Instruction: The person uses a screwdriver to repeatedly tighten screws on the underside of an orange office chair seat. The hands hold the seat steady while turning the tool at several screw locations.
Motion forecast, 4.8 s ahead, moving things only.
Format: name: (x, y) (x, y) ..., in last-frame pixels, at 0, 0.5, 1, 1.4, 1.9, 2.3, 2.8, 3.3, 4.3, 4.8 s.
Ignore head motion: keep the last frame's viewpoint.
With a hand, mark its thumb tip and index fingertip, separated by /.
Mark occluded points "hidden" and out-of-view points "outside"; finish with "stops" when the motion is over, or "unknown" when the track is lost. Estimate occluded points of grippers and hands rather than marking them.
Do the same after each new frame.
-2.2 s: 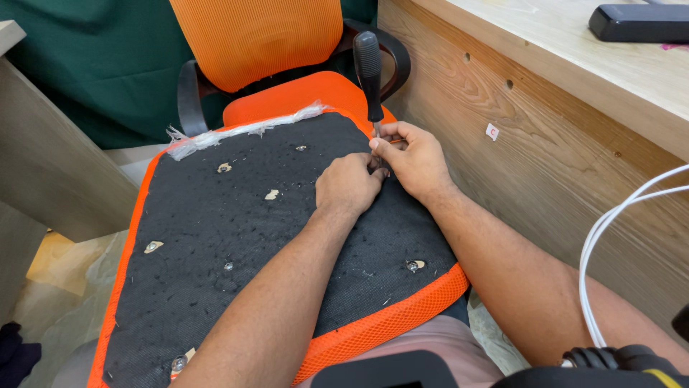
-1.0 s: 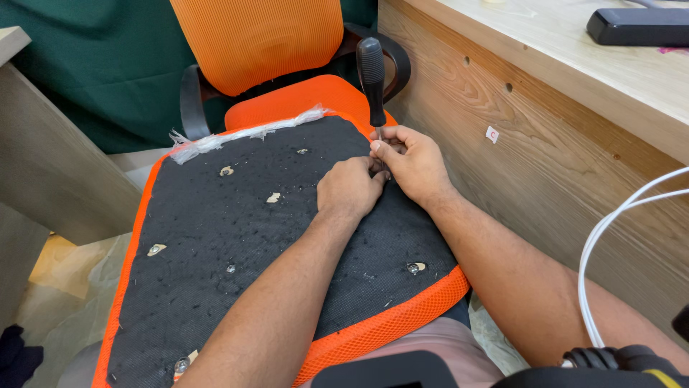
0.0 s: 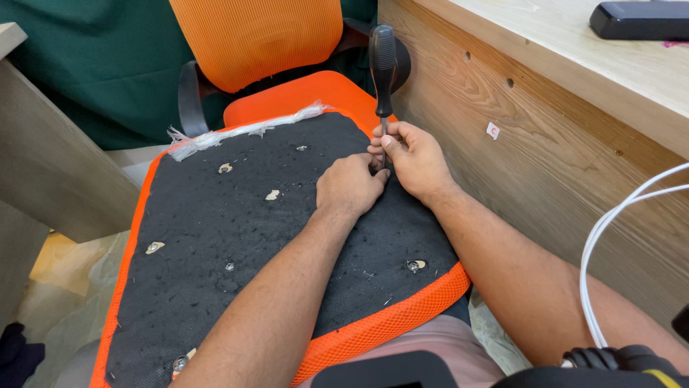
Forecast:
black-handled screwdriver: (383, 100) (404, 87) (402, 89) (397, 94) (303, 137) (291, 159) (298, 164) stops
left hand: (387, 176)/(378, 176) (387, 172)/(379, 170) (389, 173)/(380, 164) (389, 167)/(373, 164) (311, 124)/(323, 147) (300, 140)/(302, 165) (311, 156)/(303, 172) stops
right hand: (385, 137)/(374, 134) (401, 125)/(394, 121) (402, 125)/(397, 121) (399, 128)/(394, 125) (336, 169)/(339, 168) (368, 170)/(385, 168) (371, 169)/(389, 164) (377, 168)/(385, 171) (372, 168)/(373, 164) (373, 169)/(385, 159)

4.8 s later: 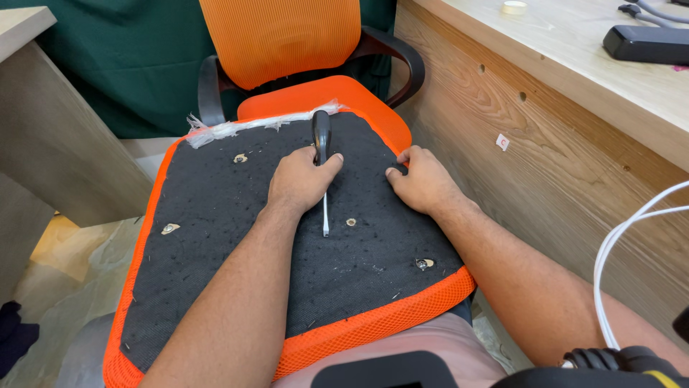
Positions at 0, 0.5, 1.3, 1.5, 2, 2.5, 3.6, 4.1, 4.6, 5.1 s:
right hand: (392, 174)/(404, 165) (394, 177)/(402, 176) (393, 174)/(381, 167) (393, 176)/(399, 173) (394, 172)/(398, 158) (393, 174)/(390, 169) (393, 171)/(400, 159) (393, 174)/(390, 170) (391, 172)/(406, 165) (391, 172)/(389, 170)

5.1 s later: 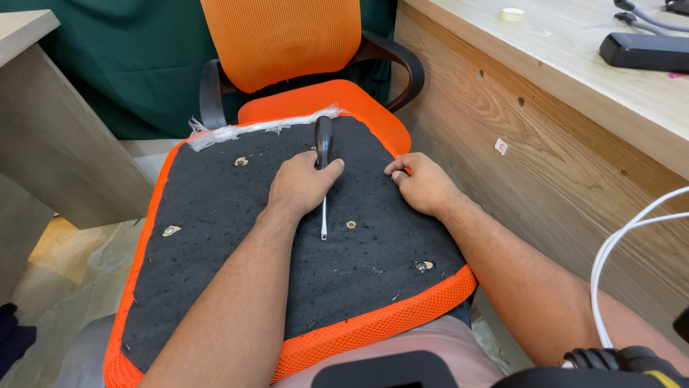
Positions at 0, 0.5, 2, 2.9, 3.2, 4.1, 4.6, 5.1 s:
black-handled screwdriver: (324, 170) (325, 171) (324, 170) (324, 171) (324, 171) (324, 172) (332, 185) (333, 187)
left hand: (339, 164)/(326, 180) (339, 166)/(326, 183) (340, 165)/(325, 181) (340, 165)/(325, 182) (339, 166)/(326, 183) (340, 166)/(324, 182) (346, 184)/(325, 184) (347, 186)/(327, 189)
right hand: (390, 176)/(388, 173) (389, 178)/(403, 176) (389, 171)/(386, 162) (390, 175)/(390, 172) (391, 177)/(392, 167) (349, 214)/(359, 203) (341, 226)/(348, 215) (345, 227)/(348, 218)

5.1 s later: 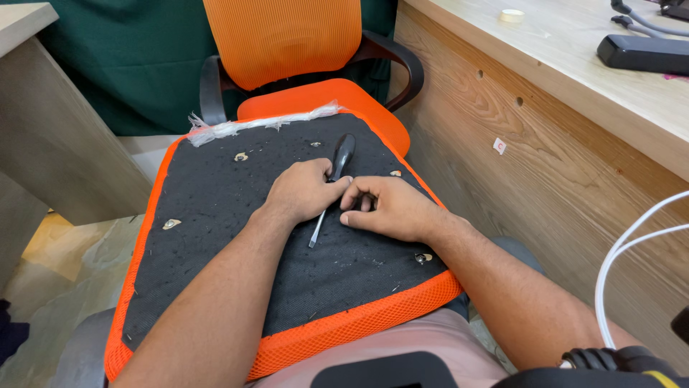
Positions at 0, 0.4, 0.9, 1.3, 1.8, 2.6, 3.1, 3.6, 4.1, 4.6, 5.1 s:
black-handled screwdriver: (334, 183) (323, 144) (364, 135) (371, 131) (354, 135) (357, 135) (353, 136) (352, 137) stops
left hand: (347, 182)/(328, 186) (324, 122)/(334, 148) (353, 225)/(341, 208) (349, 225)/(338, 218) (348, 221)/(339, 219) (350, 220)/(342, 217) (352, 221)/(348, 213) (350, 223)/(348, 215) (349, 224)/(348, 213) (352, 220)/(348, 212) (351, 219)/(347, 213)
right hand: (345, 222)/(348, 213) (325, 192)/(317, 192) (350, 178)/(346, 178) (356, 167)/(352, 175) (350, 176)/(341, 176) (352, 175)/(341, 172) (346, 178)/(348, 175) (346, 179)/(342, 177) stops

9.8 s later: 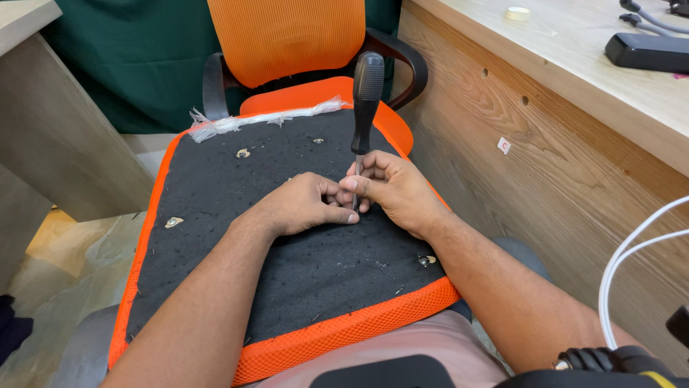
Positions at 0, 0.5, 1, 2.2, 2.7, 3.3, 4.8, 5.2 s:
left hand: (353, 220)/(349, 212) (353, 220)/(349, 215) (354, 220)/(350, 216) (342, 209)/(344, 208) (348, 209)/(346, 212) (339, 210)/(344, 209) stops

